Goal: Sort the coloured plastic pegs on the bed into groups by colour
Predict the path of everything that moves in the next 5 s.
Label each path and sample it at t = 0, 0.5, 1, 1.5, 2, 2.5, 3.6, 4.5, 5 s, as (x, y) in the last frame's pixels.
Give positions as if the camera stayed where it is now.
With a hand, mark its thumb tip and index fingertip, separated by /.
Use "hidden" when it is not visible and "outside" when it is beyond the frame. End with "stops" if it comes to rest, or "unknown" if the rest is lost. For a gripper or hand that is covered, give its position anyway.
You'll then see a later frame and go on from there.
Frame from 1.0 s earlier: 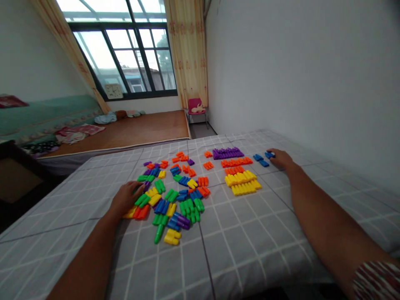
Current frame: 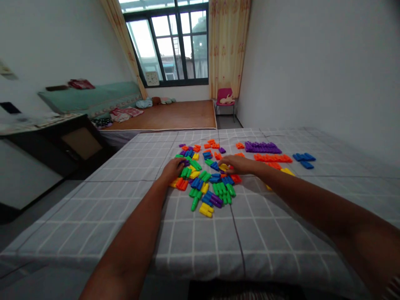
blue plastic peg block: (208, 155) (205, 154) (273, 138) (319, 156) (314, 155) (319, 156) (319, 156) hidden hidden
blue plastic peg block: (227, 180) (227, 180) (227, 180) (227, 180) (227, 180) (227, 180) (227, 173) (303, 139) (321, 150)
right hand: (226, 172)/(219, 166) (201, 157)/(204, 152) (270, 142)/(269, 137) (317, 158)/(313, 152) (316, 157)/(311, 151) (239, 181)/(230, 177) (223, 167)/(218, 166) (297, 144)/(293, 136) (318, 154)/(312, 147)

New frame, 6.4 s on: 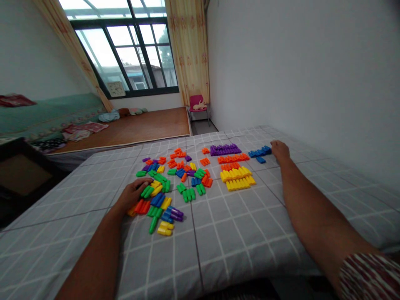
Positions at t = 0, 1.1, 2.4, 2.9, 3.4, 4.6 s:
orange plastic peg block: (205, 162) hidden (204, 163) (204, 162) (237, 146) hidden
left hand: (149, 183)/(153, 182) (137, 183)/(143, 178) (146, 185)/(154, 182) (148, 185)/(155, 183) stops
right hand: (274, 143)/(271, 144) (187, 180)/(186, 173) (206, 167)/(201, 165) (205, 165)/(199, 165) (237, 145)/(239, 144) unknown

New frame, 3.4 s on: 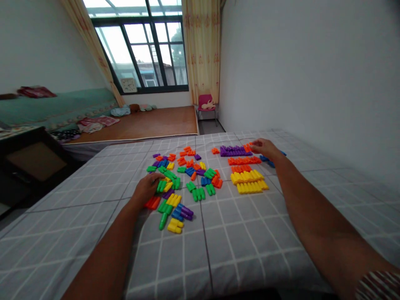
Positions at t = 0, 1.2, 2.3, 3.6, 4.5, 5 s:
orange plastic peg block: (182, 162) (182, 162) (183, 162) (234, 151) (223, 165) (231, 160)

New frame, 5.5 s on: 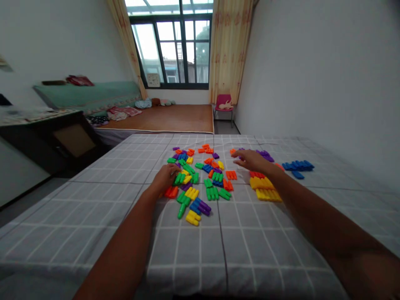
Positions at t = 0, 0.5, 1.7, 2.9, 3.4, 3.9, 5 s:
orange plastic peg block: (206, 149) (205, 149) (264, 159) hidden hidden hidden hidden
orange plastic peg block: (191, 152) (191, 152) (191, 152) (190, 153) (204, 159) (215, 169) (274, 161)
left hand: (178, 173)/(182, 173) (178, 174)/(183, 173) (177, 172)/(181, 171) (168, 169)/(176, 165) (181, 179)/(185, 172) (170, 162)/(172, 165) (176, 170)/(176, 170)
right hand: (236, 162)/(232, 157) (206, 152)/(202, 146) (262, 162)/(262, 159) (190, 156)/(187, 152) (205, 158)/(202, 156) (219, 174)/(211, 169) (270, 167)/(269, 159)

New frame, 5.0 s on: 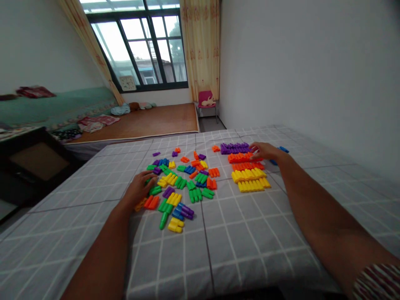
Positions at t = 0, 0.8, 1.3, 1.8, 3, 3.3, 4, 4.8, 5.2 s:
orange plastic peg block: (152, 203) (148, 207) (203, 157) hidden hidden hidden hidden hidden hidden
orange plastic peg block: (214, 172) (214, 172) (214, 172) (214, 172) (214, 172) (213, 170) (257, 148) (268, 160) (266, 160)
bunch of mixed-colour pegs: (181, 196) (181, 196) (181, 197) (180, 187) (186, 181) (169, 172) stops
left hand: (156, 179)/(158, 178) (151, 176)/(156, 173) (175, 184)/(180, 178) (185, 202)/(188, 193) (211, 197)/(217, 189) (190, 177)/(198, 172) stops
right hand: (251, 159)/(250, 151) (152, 214)/(144, 209) (203, 162)/(198, 154) unknown

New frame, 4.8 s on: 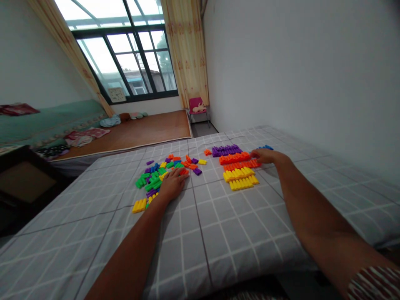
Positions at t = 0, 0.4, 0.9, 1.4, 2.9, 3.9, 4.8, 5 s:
orange plastic peg block: (184, 172) (184, 172) (184, 172) (183, 170) (243, 149) hidden hidden hidden
orange plastic peg block: hidden hidden hidden hidden (187, 159) (189, 161) (225, 159) (225, 160)
bunch of mixed-colour pegs: (159, 178) (159, 178) (165, 186) (163, 187) (163, 180) hidden (165, 183) (165, 184)
left hand: (184, 180)/(189, 175) (185, 180)/(190, 176) (167, 171)/(171, 167) (174, 177)/(175, 176) (170, 174)/(172, 174) unknown
right hand: (258, 163)/(251, 160) (258, 166)/(252, 161) (235, 162)/(235, 162) (182, 176)/(180, 170) (243, 153)/(240, 147) (194, 164)/(189, 159) (231, 162)/(228, 159) (231, 163)/(229, 161)

